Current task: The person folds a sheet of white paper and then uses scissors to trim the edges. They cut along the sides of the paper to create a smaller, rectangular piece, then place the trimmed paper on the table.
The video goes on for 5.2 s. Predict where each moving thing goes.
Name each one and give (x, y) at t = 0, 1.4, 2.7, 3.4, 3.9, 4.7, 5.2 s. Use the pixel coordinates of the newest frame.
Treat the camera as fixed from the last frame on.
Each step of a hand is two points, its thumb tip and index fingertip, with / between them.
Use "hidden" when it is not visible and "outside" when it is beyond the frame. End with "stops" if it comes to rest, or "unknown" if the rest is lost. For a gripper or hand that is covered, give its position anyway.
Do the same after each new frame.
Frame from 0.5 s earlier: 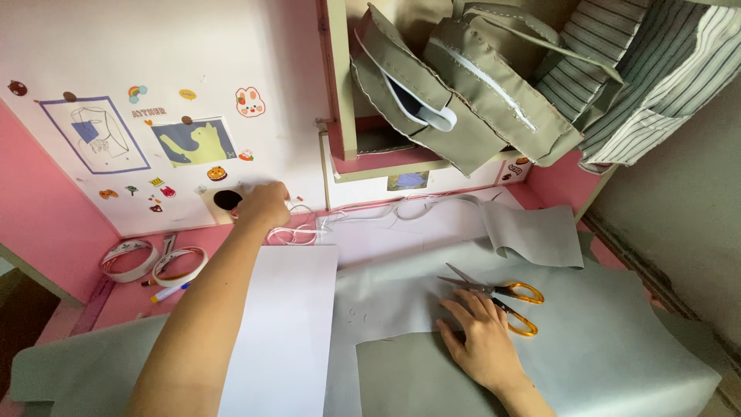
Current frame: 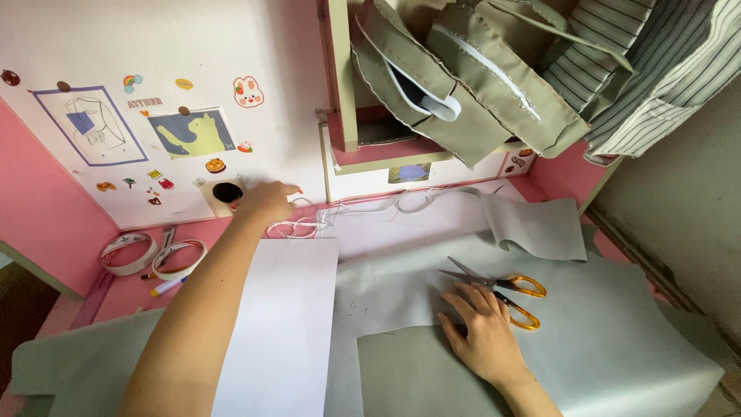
white paper sheet with gray-green backing: (278, 330) (278, 330) (278, 330) (278, 330) (260, 385) (312, 358) (273, 338)
large gray fabric sheet: (399, 324) (399, 324) (399, 324) (384, 414) (357, 410) stops
left hand: (289, 204)/(299, 190) (392, 343)/(382, 300) (433, 407)/(465, 381) outside (229, 337)/(192, 293) (209, 358)/(200, 398) (166, 355)/(106, 393)
right hand: (443, 319)/(444, 298) (441, 323)/(441, 301) outside outside (342, 202)/(328, 202) (394, 274)/(394, 283) (407, 309)/(410, 288)

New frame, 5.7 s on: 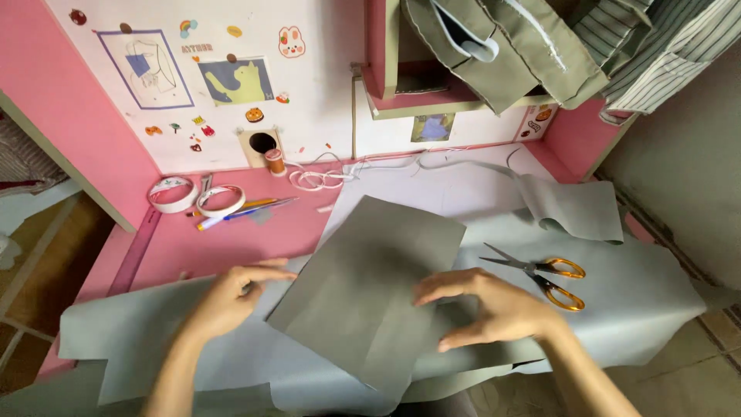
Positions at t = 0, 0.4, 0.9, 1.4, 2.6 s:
white paper sheet with gray-green backing: (370, 290) (379, 257) (379, 261) (379, 261) (392, 229)
large gray fabric sheet: (423, 330) (367, 344) (377, 346) (370, 286) (409, 367)
left hand: (249, 291)/(294, 277) (320, 302)/(315, 267) (306, 252)/(292, 265) (296, 197)/(280, 211) (313, 196)/(269, 229)
right hand: (438, 352)/(415, 308) (348, 312)/(345, 266) (468, 212)/(479, 222) (438, 162)/(452, 173) (486, 194)/(480, 204)

